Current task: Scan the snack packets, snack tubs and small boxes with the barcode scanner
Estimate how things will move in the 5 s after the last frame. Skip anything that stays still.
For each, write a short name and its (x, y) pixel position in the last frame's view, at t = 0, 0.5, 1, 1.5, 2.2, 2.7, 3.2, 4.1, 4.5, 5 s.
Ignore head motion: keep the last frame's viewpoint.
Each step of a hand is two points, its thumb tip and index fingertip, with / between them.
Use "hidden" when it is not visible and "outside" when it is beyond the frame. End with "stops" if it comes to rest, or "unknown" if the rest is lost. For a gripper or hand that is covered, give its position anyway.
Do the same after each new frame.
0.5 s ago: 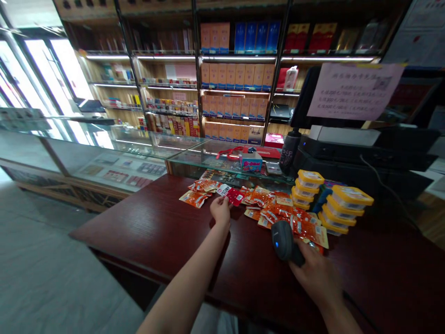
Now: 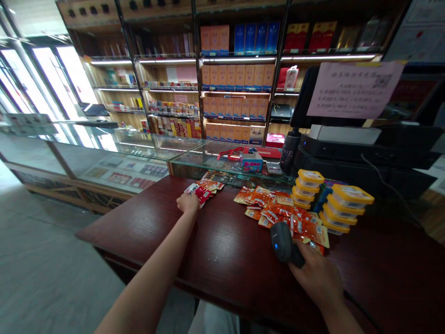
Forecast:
dark gray barcode scanner: (282, 242) (282, 243) (280, 242) (281, 242) (287, 228) (282, 225) (279, 242) stops
red snack packet with white label: (198, 194) (193, 203) stops
orange snack packet: hidden hidden (248, 194) (254, 194) (250, 200) (250, 201) (247, 199) (204, 195) (186, 193) (186, 193)
left hand: (195, 194)/(191, 193) (235, 200)/(235, 196) (262, 202)/(253, 194) (256, 204)/(249, 200) (253, 213)/(244, 211) (252, 213)/(245, 211) (248, 209)/(241, 209) unknown
right hand: (293, 255)/(291, 241) (293, 256)/(290, 242) (295, 258)/(289, 241) (294, 256)/(290, 242) (280, 243)/(281, 237) (273, 238)/(277, 242) (294, 257)/(289, 238) stops

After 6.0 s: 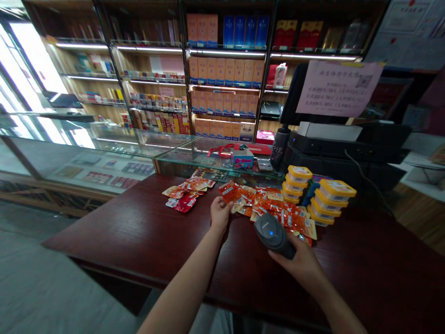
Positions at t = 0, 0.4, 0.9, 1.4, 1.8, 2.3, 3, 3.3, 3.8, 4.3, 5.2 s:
dark gray barcode scanner: (272, 234) (270, 231) (268, 234) (267, 242) (268, 241) (267, 242) (266, 241) (265, 241) (270, 234) (272, 227) (267, 245)
orange snack packet: (232, 196) (233, 197) (232, 196) (223, 194) (178, 194) (188, 192) stops
orange snack packet: hidden hidden hidden hidden hidden (235, 194) (242, 191) (243, 192) (239, 199) (238, 196) (212, 183)
left hand: (235, 202)/(228, 200) (236, 203)/(229, 201) (235, 202)/(228, 201) (221, 195)/(218, 194) (186, 193)/(184, 193) (208, 197)/(204, 190) (246, 198)/(240, 191) (245, 196)/(241, 194) (248, 207)/(242, 198) (249, 207)/(244, 198) (218, 189)/(215, 191)
right hand: (271, 250)/(270, 236) (266, 246)/(267, 231) (270, 248)/(271, 236) (279, 253)/(277, 238) (279, 253)/(277, 237) (279, 253)/(275, 238) (281, 255)/(274, 239) (282, 256)/(274, 239) (273, 247)/(272, 233) (265, 244)/(269, 243) (278, 256)/(276, 241)

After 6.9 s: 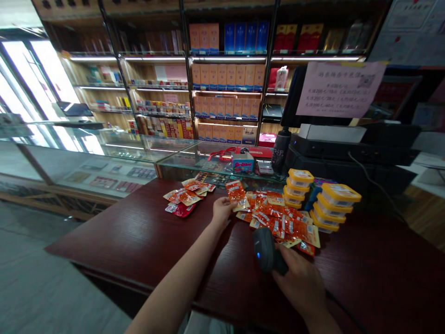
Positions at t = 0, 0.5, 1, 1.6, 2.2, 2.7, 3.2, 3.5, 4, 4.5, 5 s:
dark gray barcode scanner: (265, 250) (268, 242) (271, 237) (266, 244) (264, 248) (263, 249) (263, 248) (262, 248) (264, 246) (271, 239) (268, 240)
orange snack packet: (237, 195) (233, 198) (234, 197) (232, 197) (186, 188) (176, 187) stops
left hand: (238, 202)/(235, 203) (236, 208)/(232, 205) (236, 207)/(233, 205) (236, 207)/(233, 205) (193, 186)/(193, 185) unknown
right hand: (279, 264)/(274, 247) (268, 258)/(269, 244) (266, 252)/(269, 245) (276, 258)/(273, 243) (276, 260)/(272, 246) (276, 261)/(272, 248) (277, 261)/(270, 248) (277, 263)/(271, 246) (276, 260)/(271, 244) (266, 255)/(267, 244) (271, 256)/(273, 244)

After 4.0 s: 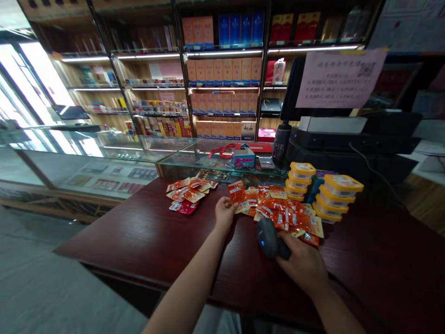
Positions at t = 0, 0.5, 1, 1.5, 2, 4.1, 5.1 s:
dark gray barcode scanner: (268, 238) (276, 231) (273, 233) (270, 238) (270, 239) (277, 234) (271, 241)
orange snack packet: (238, 196) (236, 195) (236, 195) (230, 195) hidden (190, 195) (190, 195)
orange snack packet: hidden hidden hidden (249, 199) (249, 199) (236, 198) (235, 197)
left hand: (240, 204)/(232, 203) (238, 203)/(232, 202) (239, 202)/(232, 202) (230, 198)/(226, 198) unknown
right hand: (281, 252)/(276, 237) (272, 247)/(272, 237) (277, 248)/(277, 236) (282, 249)/(280, 236) (283, 250)/(279, 238) (278, 246)/(280, 235) (283, 253)/(279, 238)

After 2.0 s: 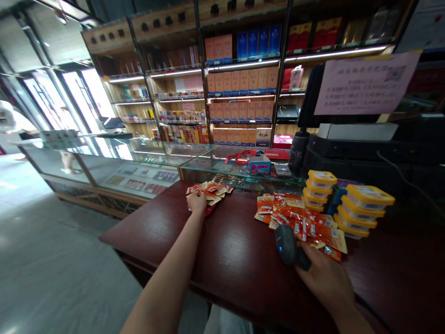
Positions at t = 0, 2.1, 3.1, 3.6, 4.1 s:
dark gray barcode scanner: (286, 245) (295, 241) (288, 247) (286, 254) (285, 253)
orange snack packet: (265, 203) (252, 201) (251, 200) (210, 182) hidden
right hand: (300, 257)/(296, 245) (295, 252)/(298, 242) (301, 261)/(296, 245) (301, 267)/(294, 251) (301, 265)/(294, 250)

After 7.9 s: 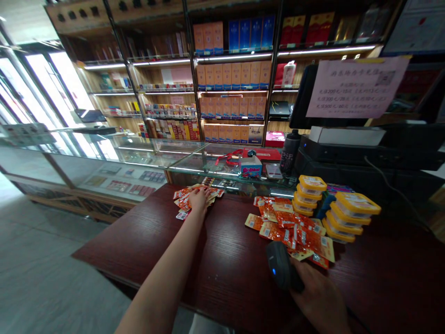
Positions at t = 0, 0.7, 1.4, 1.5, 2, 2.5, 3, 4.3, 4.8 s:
dark gray barcode scanner: (280, 265) (280, 263) (281, 263) (280, 263) (285, 252) (284, 254) (285, 258) (281, 262) (281, 263)
orange snack packet: (255, 222) (257, 221) (247, 223) (249, 223) (244, 212) (243, 213) (242, 214) hidden (195, 200)
left hand: (207, 188)/(204, 188) (258, 224)/(261, 216) (249, 215)/(241, 220) (248, 217)/(241, 221) (244, 219)/(234, 212) (242, 222)/(240, 218) (242, 221)/(240, 218) unknown
right hand: (297, 281)/(288, 261) (298, 280)/(289, 259) (297, 280)/(289, 261) (296, 279)/(289, 261) (285, 269)/(284, 253) (280, 272)/(280, 258) (282, 276)/(281, 261) (295, 279)/(289, 262) (298, 279)/(290, 261)

